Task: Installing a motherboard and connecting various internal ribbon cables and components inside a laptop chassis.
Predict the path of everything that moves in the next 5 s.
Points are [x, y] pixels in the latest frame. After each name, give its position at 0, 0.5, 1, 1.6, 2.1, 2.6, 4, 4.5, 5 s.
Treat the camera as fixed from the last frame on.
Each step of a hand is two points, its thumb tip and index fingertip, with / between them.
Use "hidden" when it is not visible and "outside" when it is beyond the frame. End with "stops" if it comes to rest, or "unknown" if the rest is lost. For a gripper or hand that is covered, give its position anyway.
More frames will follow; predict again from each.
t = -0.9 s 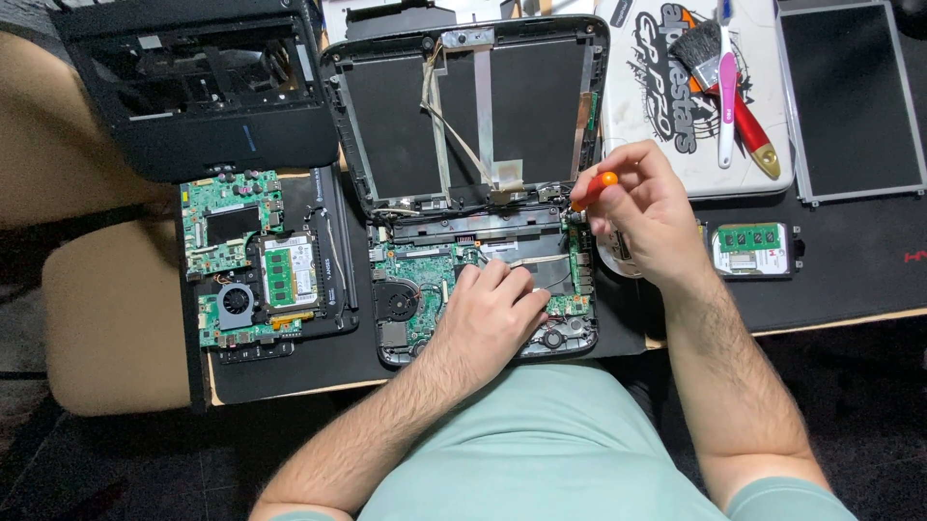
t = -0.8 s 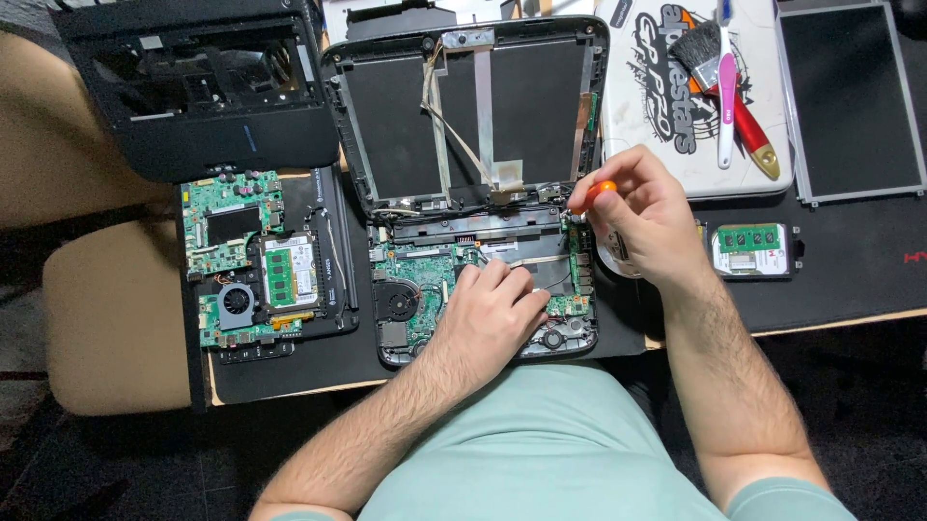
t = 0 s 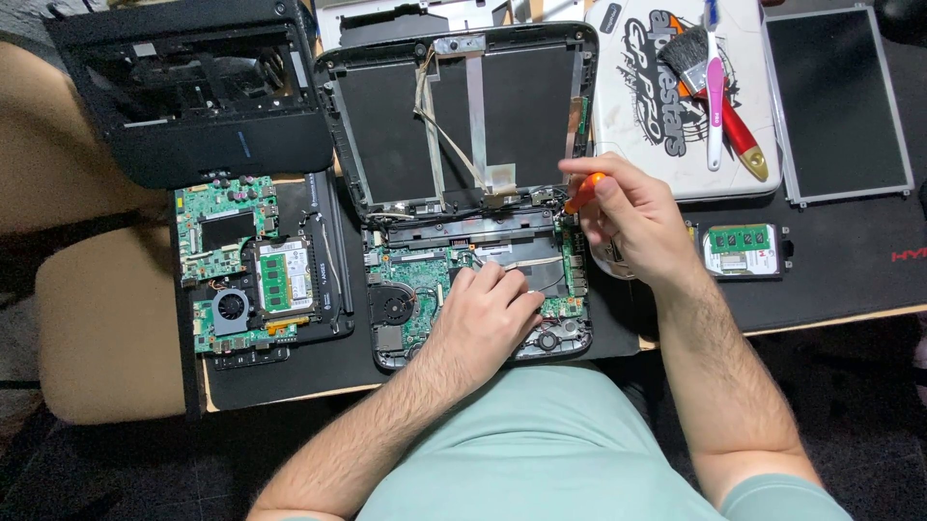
orange-red screwdriver: [582, 194] [588, 201] [582, 194] [591, 190] [686, 219] [684, 226] [634, 343] [610, 379] [615, 379]
narrow green L-shaped circuit board: [572, 276] [572, 276] [572, 276] [572, 276] [561, 274] [564, 266] [538, 380] [544, 387] [546, 391]
left hand: [537, 312]/[533, 300] [537, 312]/[534, 300] [538, 310]/[533, 300] [538, 312]/[529, 302] [534, 318]/[533, 303] [534, 313]/[537, 301] [502, 355]/[503, 350] [509, 360]/[514, 355] [517, 369]/[516, 360]
right hand: [600, 177]/[569, 168] [586, 195]/[588, 180] [612, 171]/[572, 174] [587, 187]/[583, 174] [725, 208]/[705, 192] [659, 228]/[669, 222] [590, 366]/[585, 356] [552, 378]/[573, 371] [561, 382]/[586, 369]

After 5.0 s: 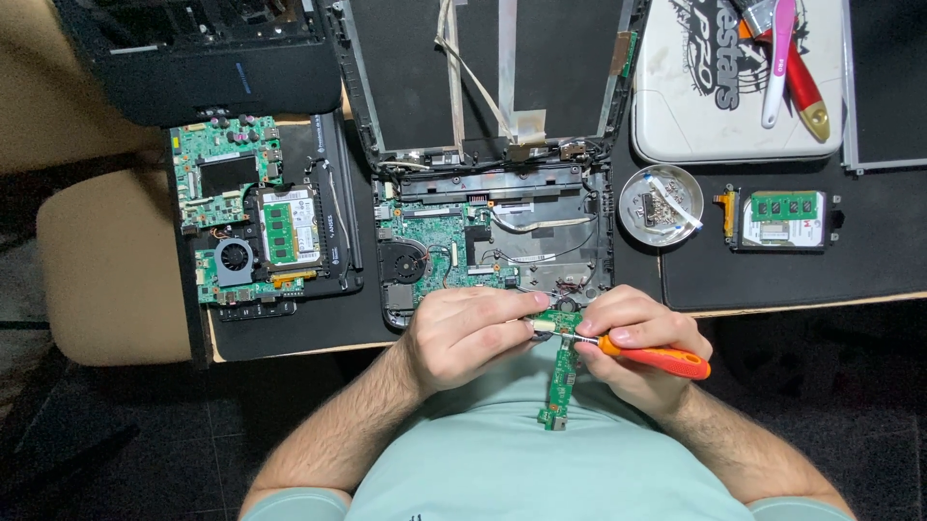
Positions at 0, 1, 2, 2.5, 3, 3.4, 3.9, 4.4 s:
orange-red screwdriver: [639, 355] [641, 365] [645, 351] [646, 353] [647, 352] [645, 345] [648, 345] [704, 358]
narrow green L-shaped circuit board: [563, 363] [564, 363] [566, 363] [567, 364] [568, 368] [568, 364] [552, 324] [613, 327]
left hand: [537, 342]/[535, 331] [533, 339]/[533, 334] [537, 338]/[537, 332] [539, 340]/[538, 331] [542, 341]/[539, 337] [537, 334]/[535, 333] [513, 285]/[512, 288] [556, 276]/[564, 283]
right hand: [579, 354]/[608, 342] [572, 372]/[601, 357] [593, 356]/[606, 347] [593, 366]/[607, 351] [595, 370]/[607, 352] [595, 368]/[603, 348] [587, 311]/[578, 309] [631, 329]/[631, 333]

